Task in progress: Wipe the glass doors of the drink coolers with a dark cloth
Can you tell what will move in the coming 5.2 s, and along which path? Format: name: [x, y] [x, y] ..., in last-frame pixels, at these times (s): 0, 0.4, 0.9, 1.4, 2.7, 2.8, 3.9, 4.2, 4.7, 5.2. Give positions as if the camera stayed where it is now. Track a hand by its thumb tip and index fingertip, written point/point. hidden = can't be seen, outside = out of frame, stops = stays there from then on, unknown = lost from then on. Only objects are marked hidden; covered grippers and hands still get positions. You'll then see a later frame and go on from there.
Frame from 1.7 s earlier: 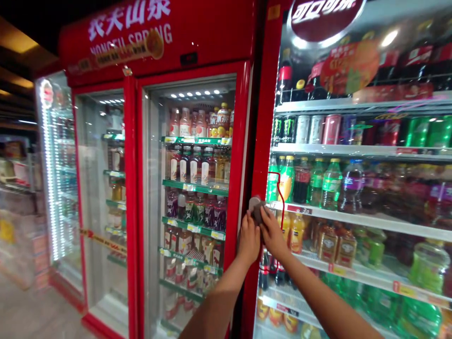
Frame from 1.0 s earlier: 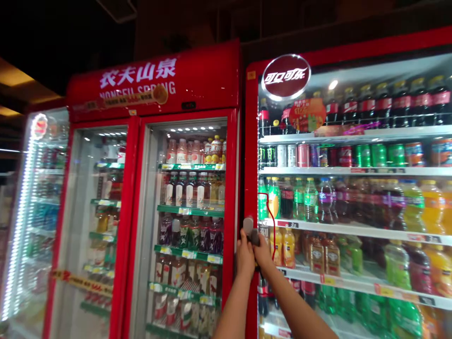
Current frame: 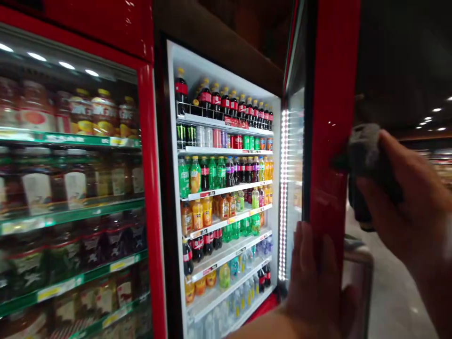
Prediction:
dark cloth: [371, 168] outside outside outside outside outside [381, 104] [397, 83] [361, 102] [339, 113]
red-framed glass cooler door: [311, 198] [351, 228] [359, 204] [353, 170] [357, 151] [357, 151] [355, 147] [339, 153] [342, 167] [348, 173]
left hand: [350, 292]/[328, 242] [355, 254]/[373, 234] [324, 199]/[340, 191] [364, 155]/[378, 143] [372, 138]/[369, 127] [372, 138]/[369, 127] [358, 145]/[356, 136] [343, 146]/[341, 137] [321, 146]/[319, 137] [318, 151]/[315, 143]
right hand: [367, 176]/[388, 120] [436, 160]/outside outside outside outside/[451, 61] outside/[450, 52] [385, 106]/[366, 101] [389, 94]/[379, 83] [361, 111]/[352, 104] [341, 120]/[333, 115]

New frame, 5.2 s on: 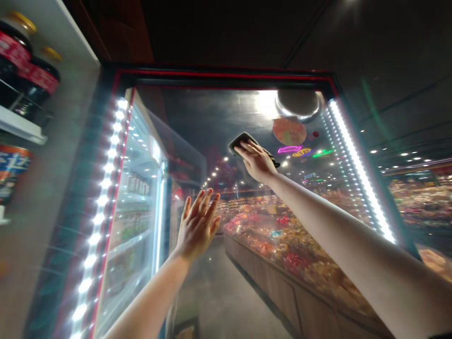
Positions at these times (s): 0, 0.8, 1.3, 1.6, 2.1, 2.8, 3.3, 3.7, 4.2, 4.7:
dark cloth: [247, 148] [247, 144] [218, 143] [194, 163] [186, 157] [163, 144] [146, 150] [143, 172] [180, 161] [222, 162]
red-framed glass cooler door: [237, 250] [240, 247] [241, 240] [237, 243] [225, 240] [220, 240] [208, 243] [218, 251] [236, 252] [251, 256]
left hand: [216, 217]/[219, 196] [216, 220]/[217, 200] [192, 235]/[190, 211] [194, 235]/[192, 211] [194, 238]/[190, 214] [177, 242]/[170, 218] [179, 245]/[172, 219] [174, 249]/[169, 223] [146, 258]/[142, 233] [185, 238]/[183, 214]
right hand: [249, 160]/[237, 150] [241, 151]/[232, 141] [212, 148]/[205, 139] [193, 167]/[181, 163] [182, 163]/[173, 158] [151, 152]/[140, 144] [131, 159]/[123, 152] [137, 184]/[117, 180] [168, 177]/[156, 163] [210, 171]/[202, 156]

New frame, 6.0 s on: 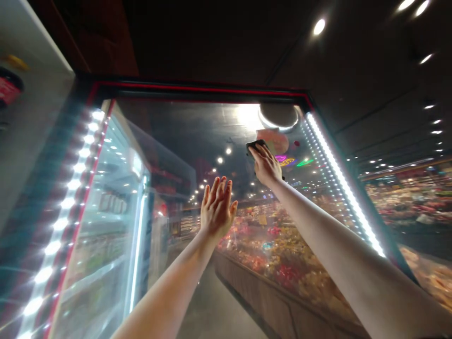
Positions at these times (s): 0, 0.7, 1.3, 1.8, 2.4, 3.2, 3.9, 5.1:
dark cloth: [260, 153] [275, 167] [296, 160] [310, 163] [305, 170] [297, 181] [251, 176] [198, 220]
red-framed glass cooler door: [215, 250] [216, 236] [241, 223] [252, 214] [245, 223] [226, 243] [230, 261] [250, 272]
left hand: [233, 202]/[231, 180] [239, 204]/[239, 183] [240, 201]/[245, 181] [246, 200]/[250, 180] [243, 200]/[247, 180] [239, 205]/[241, 185] [231, 214]/[234, 190] [191, 285]/[175, 237]
right hand: [258, 164]/[249, 150] [271, 172]/[266, 155] [296, 168]/[287, 155] [312, 172]/[303, 158] unknown

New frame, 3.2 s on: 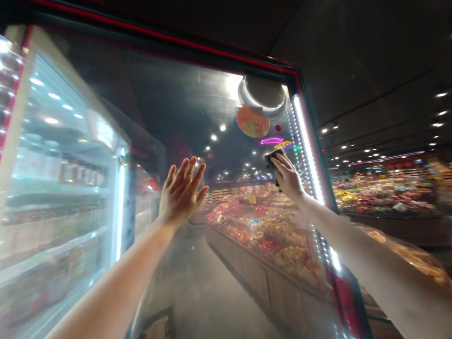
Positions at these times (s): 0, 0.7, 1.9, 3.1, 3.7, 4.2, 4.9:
dark cloth: [278, 164] [224, 155] [148, 203] [85, 189] [45, 188] [25, 236] [84, 258]
red-framed glass cooler door: [180, 231] [184, 250] [206, 260] [179, 262] [171, 274] [184, 280] [207, 277]
left hand: [206, 187]/[206, 164] [195, 197]/[196, 170] [140, 272]/[120, 221] outside/[74, 278] outside/[73, 277] outside outside/[36, 338]
right hand: [274, 171]/[265, 158] [221, 165]/[210, 148] [148, 214]/[115, 203] [72, 207]/[42, 198] [21, 207]/outside outside [67, 275]/[29, 265]

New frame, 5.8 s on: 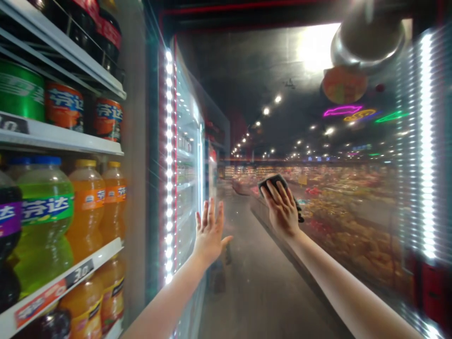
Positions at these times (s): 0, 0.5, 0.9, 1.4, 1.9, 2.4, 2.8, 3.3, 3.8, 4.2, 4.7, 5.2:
dark cloth: [277, 192] [306, 192] [325, 198] [331, 185] [349, 185] [372, 178] [399, 154] [392, 170] [381, 181] [358, 183] [341, 185] [321, 191]
red-framed glass cooler door: [297, 221] [282, 218] [273, 202] [272, 198] [273, 187] [274, 183] [282, 176] [282, 183] [274, 189] [274, 197] [284, 212] [284, 207]
left hand: [227, 235]/[221, 203] [277, 179]/[284, 154] [279, 170]/[285, 148] [281, 168]/[286, 148] [283, 166]/[281, 149] [277, 165]/[284, 149] [277, 163]/[289, 145] [280, 163]/[290, 145] [281, 166]/[286, 147] [281, 169]/[285, 149] stops
right hand: [273, 199]/[262, 183] [304, 202]/[293, 184] [321, 205]/[311, 188] [326, 193]/[319, 174] [345, 193]/[340, 174] [369, 186]/[368, 163] [395, 165]/[390, 144] [386, 181]/[383, 163] [372, 191]/[372, 173] [352, 193]/[346, 177] [334, 195]/[330, 177] [318, 201]/[307, 187]

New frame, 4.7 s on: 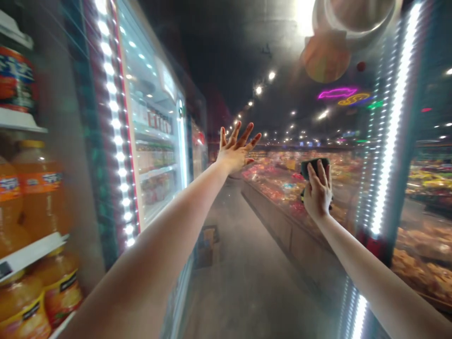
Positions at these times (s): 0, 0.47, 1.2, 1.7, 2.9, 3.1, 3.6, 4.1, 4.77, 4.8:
dark cloth: [316, 174] [294, 180] [257, 190] [232, 194] [222, 189] [202, 182] [192, 187] [184, 182] [163, 188] [161, 193]
red-framed glass cooler door: [254, 202] [254, 198] [254, 202] [254, 201] [252, 198] [253, 200] [255, 199] [251, 201] [248, 190] [248, 190]
left hand: [254, 160]/[260, 135] [253, 160]/[259, 135] [236, 157]/[244, 135] [190, 156]/[195, 129] [191, 160]/[195, 133] [191, 159]/[195, 133] [185, 159]/[193, 134] [164, 210]/[162, 187] [184, 208]/[179, 185] [184, 211]/[181, 189]
right hand: [308, 184]/[305, 166] [290, 191]/[280, 176] [257, 198]/[240, 188] [232, 203]/[215, 193] [217, 200]/[199, 190] [200, 195]/[183, 184] [193, 198]/[175, 190] [181, 192]/[173, 172] [241, 209]/[228, 199] [241, 209]/[228, 198]

